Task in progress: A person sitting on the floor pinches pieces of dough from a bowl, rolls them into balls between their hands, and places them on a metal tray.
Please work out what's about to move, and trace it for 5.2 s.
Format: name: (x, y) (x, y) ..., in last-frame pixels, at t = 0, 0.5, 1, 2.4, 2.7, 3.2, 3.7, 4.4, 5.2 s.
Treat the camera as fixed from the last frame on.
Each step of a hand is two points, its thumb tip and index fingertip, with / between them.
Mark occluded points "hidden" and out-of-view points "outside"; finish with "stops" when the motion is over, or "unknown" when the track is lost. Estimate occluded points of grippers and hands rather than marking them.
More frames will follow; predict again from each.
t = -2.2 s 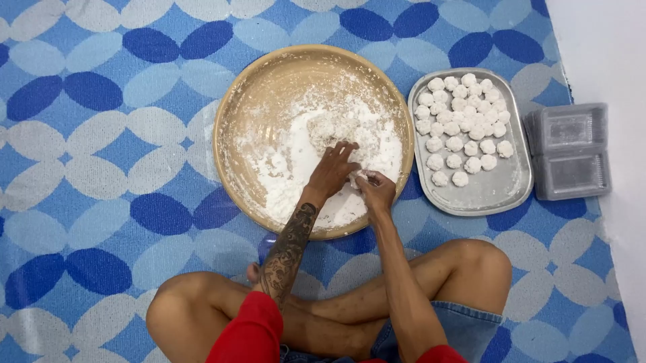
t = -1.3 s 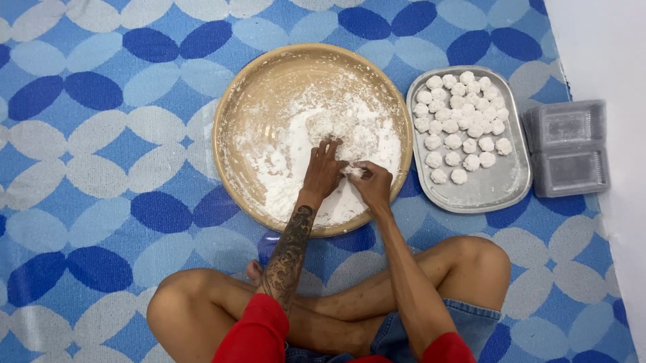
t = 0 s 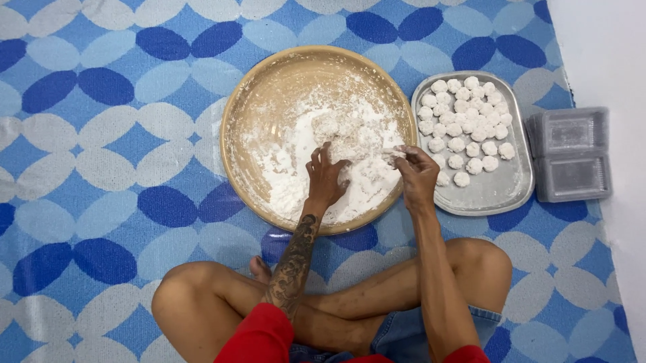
small white dough piece: (395, 155) (362, 158) (355, 166) (360, 174) (372, 176) (370, 179) (350, 177) (357, 183) (331, 184)
left hand: (347, 182)/(347, 165) (345, 185)/(334, 146) (340, 187)/(343, 164) (344, 177)/(345, 172) (343, 176)/(342, 173) (341, 182)/(341, 164) (350, 186)/(348, 162) (343, 182)/(339, 175) (299, 180)/(299, 170)
right hand: (395, 160)/(400, 149) (365, 162)/(365, 152) (348, 171)/(354, 157) (348, 176)/(356, 171) (364, 178)/(371, 175) (370, 190)/(368, 169) (362, 181)/(354, 169) (355, 191)/(358, 173) (332, 188)/(328, 184)

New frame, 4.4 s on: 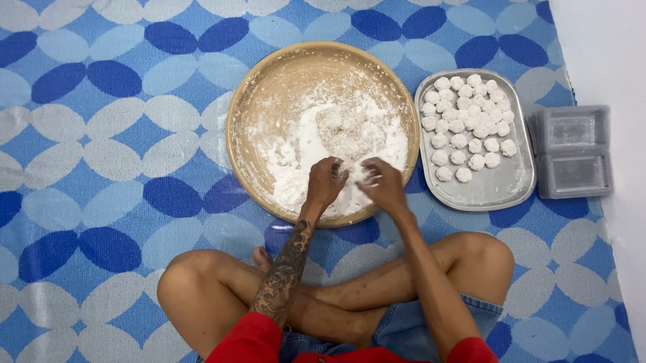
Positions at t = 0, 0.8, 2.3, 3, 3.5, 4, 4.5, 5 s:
small white dough piece: (360, 174) (335, 176) (325, 174) (319, 170) (315, 167) (344, 165) (324, 183) (316, 173)
left hand: (346, 173)/(342, 166) (304, 170)/(304, 160) (298, 166)/(299, 157) (297, 165)/(296, 155) (306, 176)/(306, 158) (316, 178)/(319, 168) (301, 170)/(300, 153) (294, 166)/(292, 152)
right hand: (358, 183)/(362, 164) (336, 180)/(332, 176) (320, 177)/(322, 174) (317, 175)/(319, 163) (322, 169)/(319, 162) (341, 171)/(341, 155) (326, 191)/(321, 178) (316, 175)/(316, 171)

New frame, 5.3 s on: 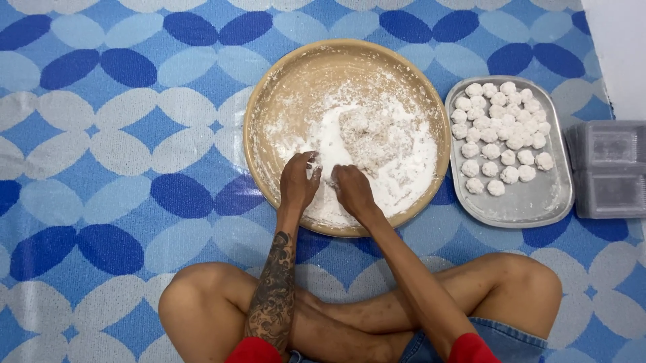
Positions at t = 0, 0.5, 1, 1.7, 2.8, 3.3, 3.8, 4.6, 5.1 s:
small white dough piece: (335, 179) (339, 180) (343, 179) (336, 177) (374, 171) (374, 172) (374, 161) (386, 171) (385, 173)
left hand: (317, 170)/(316, 156) (319, 170)/(318, 157) (320, 171)/(318, 158) (321, 172)/(320, 160) (369, 179)/(368, 163) (371, 179)/(368, 159) (371, 172)/(365, 150) (383, 177)/(382, 168) (383, 182)/(381, 166)
right hand: (337, 187)/(336, 180) (338, 183)/(337, 179) (344, 185)/(341, 175) (339, 184)/(336, 175) (374, 177)/(383, 165) (379, 178)/(388, 165) (380, 170)/(383, 162) (388, 175)/(395, 166) (387, 176)/(391, 166)

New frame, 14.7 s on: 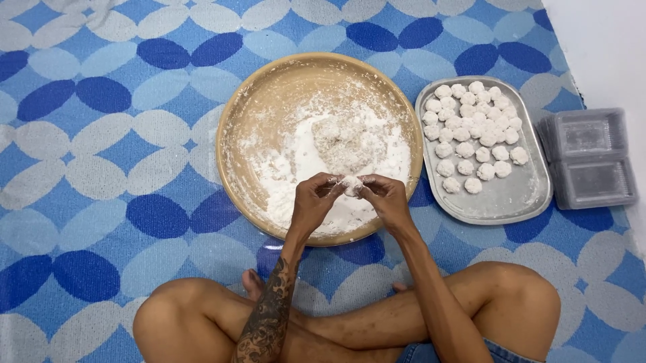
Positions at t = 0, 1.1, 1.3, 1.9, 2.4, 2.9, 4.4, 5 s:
right hand: (354, 189)/(354, 179) (355, 183)/(357, 174) (357, 182)/(365, 169) (359, 182)/(363, 178) (357, 182)/(360, 174) (356, 184)/(360, 175) (351, 186)/(356, 173) (362, 186)/(364, 173)

